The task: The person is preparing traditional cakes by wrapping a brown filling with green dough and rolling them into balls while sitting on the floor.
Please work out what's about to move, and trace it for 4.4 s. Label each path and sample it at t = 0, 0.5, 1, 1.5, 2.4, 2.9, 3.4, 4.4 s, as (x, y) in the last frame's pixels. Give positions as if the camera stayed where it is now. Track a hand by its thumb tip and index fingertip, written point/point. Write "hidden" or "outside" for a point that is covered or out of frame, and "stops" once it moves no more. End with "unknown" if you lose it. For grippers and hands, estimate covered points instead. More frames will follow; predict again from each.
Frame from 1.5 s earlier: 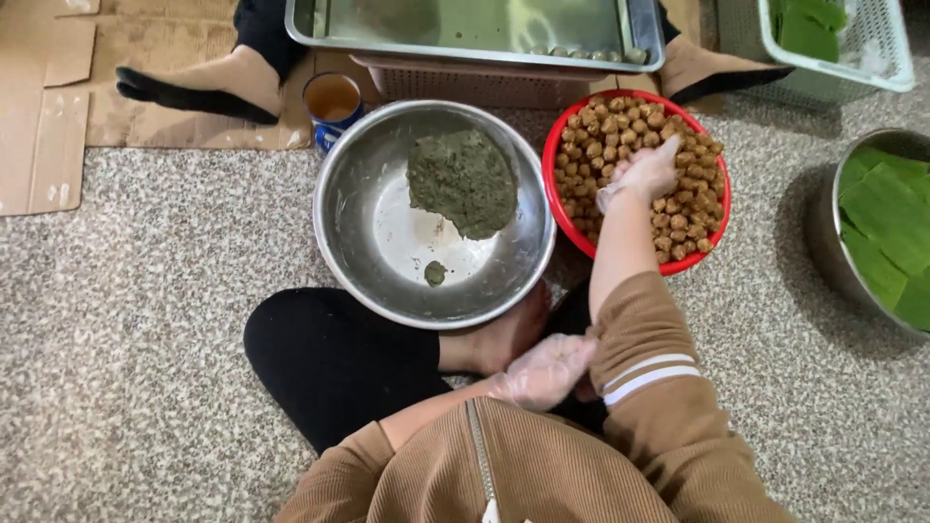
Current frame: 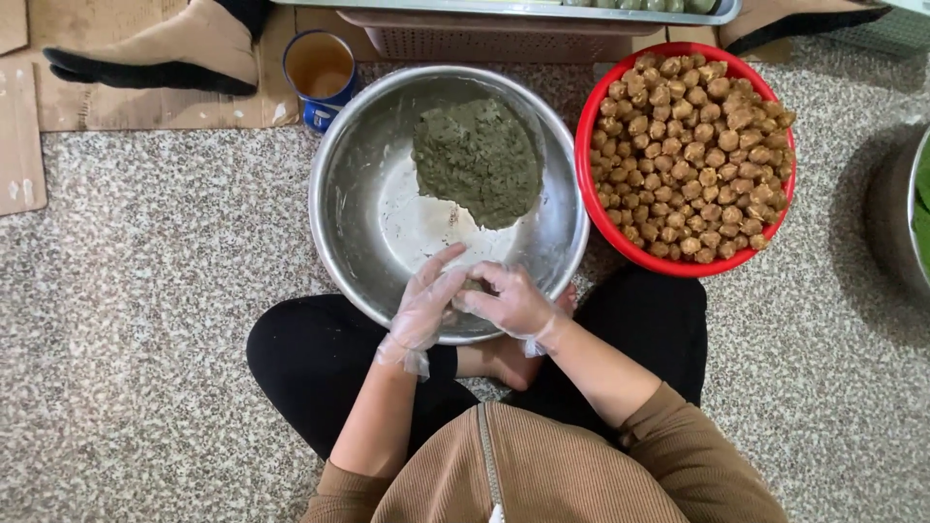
small piece of green dough: (468, 288) hidden hidden hidden (487, 255) (478, 259) (478, 249) (495, 260)
left hand: (458, 273)/(458, 248) (456, 267)/(469, 240) (405, 238)/(442, 219) (456, 266)/(462, 239) (452, 237)/(490, 243) (471, 246)/(476, 245) (478, 246)/(474, 247) (489, 267)/(480, 232)
right hand: (459, 299)/(461, 285) (453, 254)/(469, 200) (418, 289)/(438, 219) (414, 327)/(408, 249) (476, 257)/(476, 247) (590, 165)/(589, 151) (583, 154)/(596, 137) (487, 276)/(486, 241)

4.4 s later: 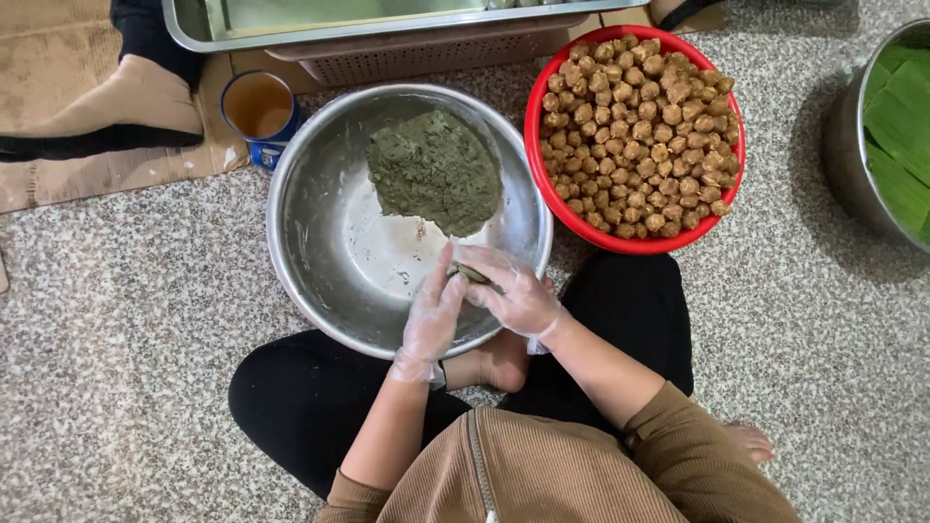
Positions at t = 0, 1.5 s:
left hand: (462, 282)/(450, 247) (463, 282)/(464, 269)

